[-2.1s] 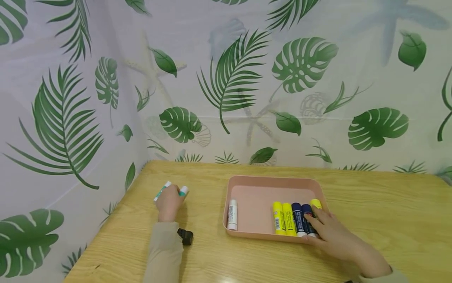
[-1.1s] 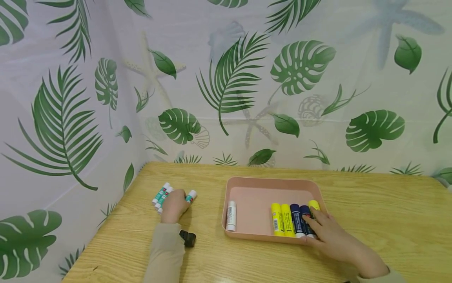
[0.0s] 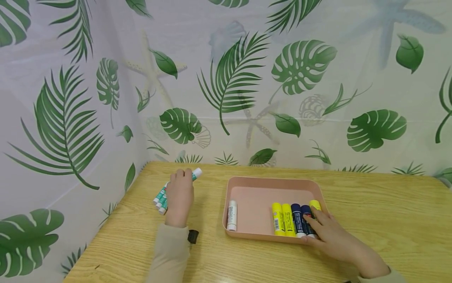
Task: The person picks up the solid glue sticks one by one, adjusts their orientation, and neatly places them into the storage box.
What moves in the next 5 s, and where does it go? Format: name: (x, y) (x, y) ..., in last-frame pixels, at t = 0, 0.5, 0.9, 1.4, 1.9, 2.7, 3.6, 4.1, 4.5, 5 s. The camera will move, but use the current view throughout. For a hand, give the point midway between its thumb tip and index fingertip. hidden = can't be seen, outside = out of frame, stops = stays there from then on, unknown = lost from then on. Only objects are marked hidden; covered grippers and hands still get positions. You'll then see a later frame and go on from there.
teal and white glue stick: (191, 178) (203, 179) (218, 185) (232, 190) (237, 195) (240, 207) (242, 216) hidden hidden hidden
left hand: (201, 176) (213, 177) (226, 182) (238, 186) (241, 192) (245, 203) (247, 207) (248, 208) stops

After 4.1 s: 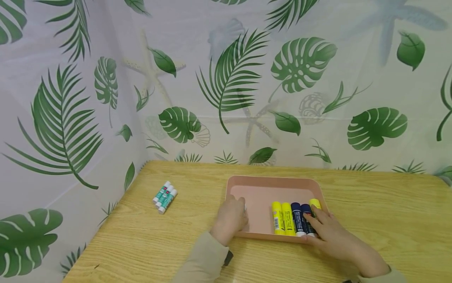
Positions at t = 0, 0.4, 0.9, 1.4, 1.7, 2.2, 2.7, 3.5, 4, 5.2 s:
left hand: (248, 207) (250, 208) (250, 209) (250, 211) (250, 209) (254, 199) (257, 189) (222, 177) (208, 176) (185, 192)

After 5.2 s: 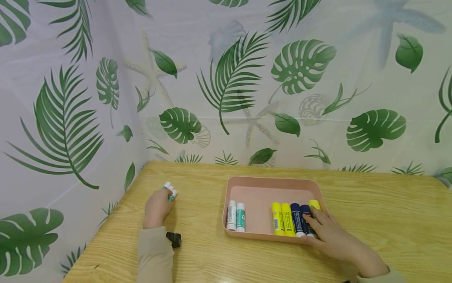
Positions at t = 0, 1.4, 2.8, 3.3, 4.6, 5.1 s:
teal and white glue stick: (168, 200) (177, 206) (181, 199) (185, 194) (234, 204) (246, 207)
left hand: (185, 193) (190, 197) (194, 194) (197, 191) (241, 202) (251, 205)

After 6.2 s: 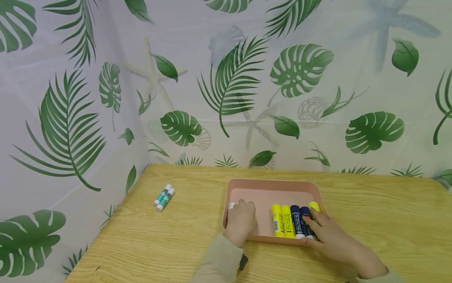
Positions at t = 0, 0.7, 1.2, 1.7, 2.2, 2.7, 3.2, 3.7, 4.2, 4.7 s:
left hand: (256, 209) (259, 206) (270, 193) (276, 193) (263, 193) (245, 184) (222, 177) (205, 175) (199, 176) (192, 180)

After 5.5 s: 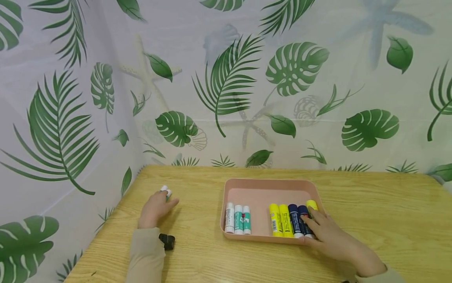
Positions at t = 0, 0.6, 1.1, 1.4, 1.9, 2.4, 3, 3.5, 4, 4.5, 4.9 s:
teal and white glue stick: (163, 200) (170, 203) (179, 204) (182, 205) (184, 201) (188, 196) (199, 196) (220, 195) (242, 197) (251, 206) (255, 215)
left hand: (184, 193) (187, 197) (193, 198) (195, 200) (198, 195) (200, 191) (210, 193) (229, 193) (248, 194) (256, 202) (259, 210)

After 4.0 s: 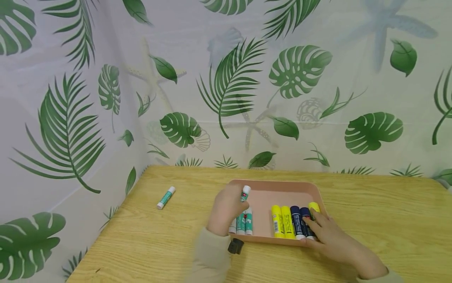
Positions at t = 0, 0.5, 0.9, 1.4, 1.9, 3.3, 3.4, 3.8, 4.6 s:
teal and white glue stick: (244, 198) (253, 206) (257, 216) hidden hidden (256, 222) stops
left hand: (250, 195) (258, 203) (261, 212) (262, 215) (262, 214) (280, 192) (276, 193) (261, 192) (227, 178)

